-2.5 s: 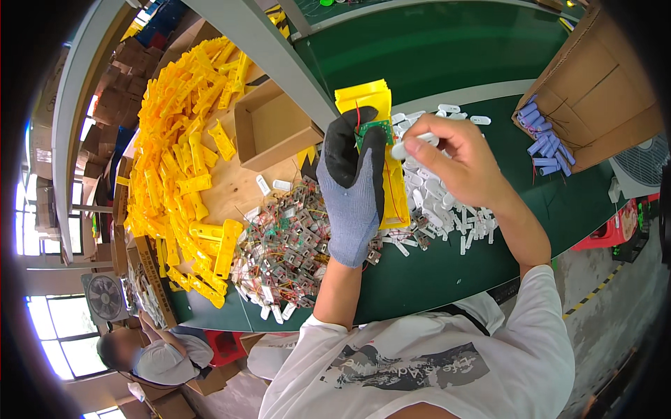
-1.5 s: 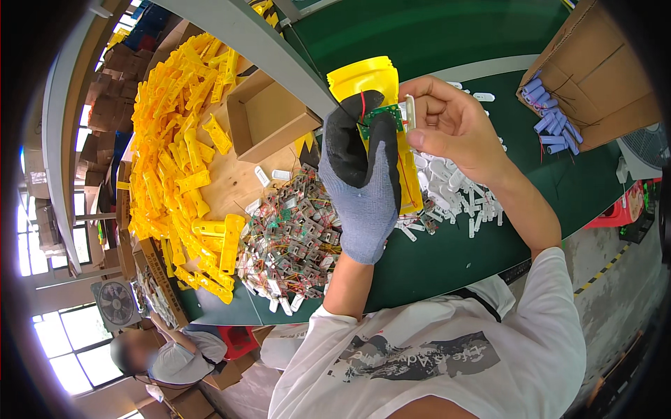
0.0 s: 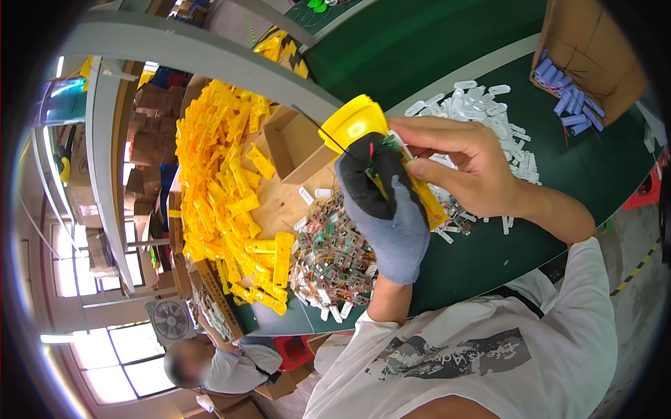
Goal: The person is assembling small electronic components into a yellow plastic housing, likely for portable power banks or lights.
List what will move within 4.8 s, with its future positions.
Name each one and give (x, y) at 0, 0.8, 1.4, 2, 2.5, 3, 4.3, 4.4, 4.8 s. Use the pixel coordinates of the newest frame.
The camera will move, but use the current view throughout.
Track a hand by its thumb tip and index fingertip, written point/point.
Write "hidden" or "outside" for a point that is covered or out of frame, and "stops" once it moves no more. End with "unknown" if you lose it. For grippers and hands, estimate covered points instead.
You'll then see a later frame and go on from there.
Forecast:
yellow plastic housing with circuit board: (386, 159) (380, 162) (399, 162) (392, 160) (398, 161) (383, 158) (362, 147) (357, 150) (446, 150)
white oval plastic plate: (399, 146) (393, 149) (424, 152) (421, 150) (418, 148) (398, 137) (352, 122) (347, 125) hidden
left hand: (385, 158)/(370, 140) (380, 166)/(358, 147) (400, 169)/(381, 151) (409, 167)/(393, 150) (404, 164)/(392, 146) (389, 158)/(351, 129) (344, 155)/(283, 122) (343, 156)/(282, 127) (429, 198)/(391, 151)
right hand: (414, 167)/(392, 131) (412, 169)/(388, 135) (431, 174)/(410, 139) (432, 168)/(404, 129) (422, 173)/(402, 133) (423, 180)/(390, 119) (427, 183)/(413, 129) (424, 184)/(410, 131) (489, 170)/(484, 127)

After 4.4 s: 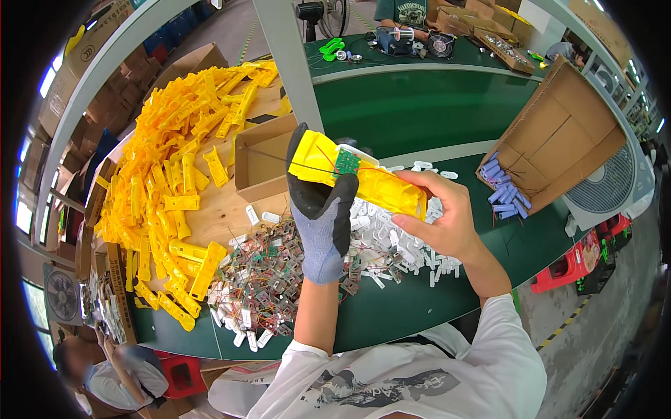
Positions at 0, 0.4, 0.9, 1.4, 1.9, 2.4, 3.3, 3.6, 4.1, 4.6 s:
yellow plastic housing with circuit board: (359, 176) (415, 201) (452, 262) (436, 297) (437, 293) (435, 297) (430, 298) (416, 281) (394, 286) (398, 282)
white oval plastic plate: (360, 154) hidden hidden hidden hidden hidden (428, 290) (422, 273) (405, 279) hidden
purple cylindrical battery with wires: (508, 214) (508, 214) (508, 214) (508, 214) (500, 219) (449, 290) (446, 294) (439, 291) (401, 307) (404, 302)
left hand: (351, 175)/(305, 132) (400, 229)/(400, 179) (443, 266)/(442, 256) (419, 307)/(424, 298) (423, 303)/(427, 296) (422, 308)/(429, 297) (423, 325)/(426, 315) (424, 320)/(420, 299) (400, 296)/(395, 273) (403, 294)/(399, 269)
right hand: (397, 219)/(401, 176) (441, 223)/(448, 190) (459, 279)/(462, 252) (470, 293)/(469, 274) (504, 222)/(498, 215) (452, 300)/(458, 289) (449, 310)/(448, 295) (424, 311)/(447, 288) (455, 279)/(460, 277) (459, 284)/(462, 280)

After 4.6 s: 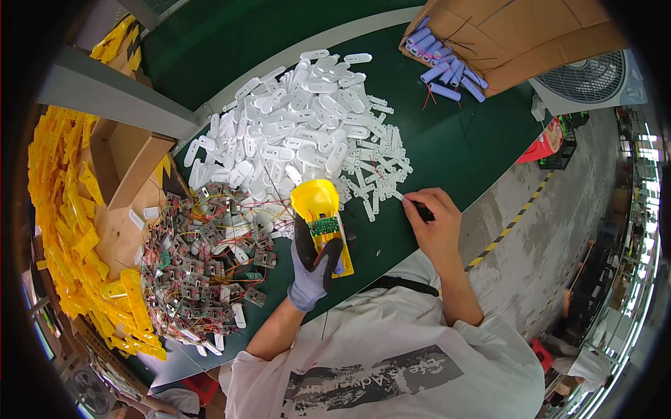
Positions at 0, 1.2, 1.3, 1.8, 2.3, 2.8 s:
yellow plastic housing with circuit board: (325, 226) (336, 219) (335, 219) (295, 189) (227, 6) (211, 17)
purple cylindrical battery with wires: (338, 262) hidden hidden (305, 216) hidden hidden
white oval plastic plate: (401, 196) (365, 220) (369, 216) (371, 204) stops
left hand: (337, 241)/(321, 208) (334, 222)/(324, 194) (334, 224)/(324, 195) (331, 198)/(286, 162) outside (220, 3)/(200, 12)
right hand: (409, 202)/(411, 197) (371, 226)/(367, 217) (374, 223)/(370, 213) (375, 195)/(377, 192) (371, 205)/(376, 202) (368, 212)/(374, 208)

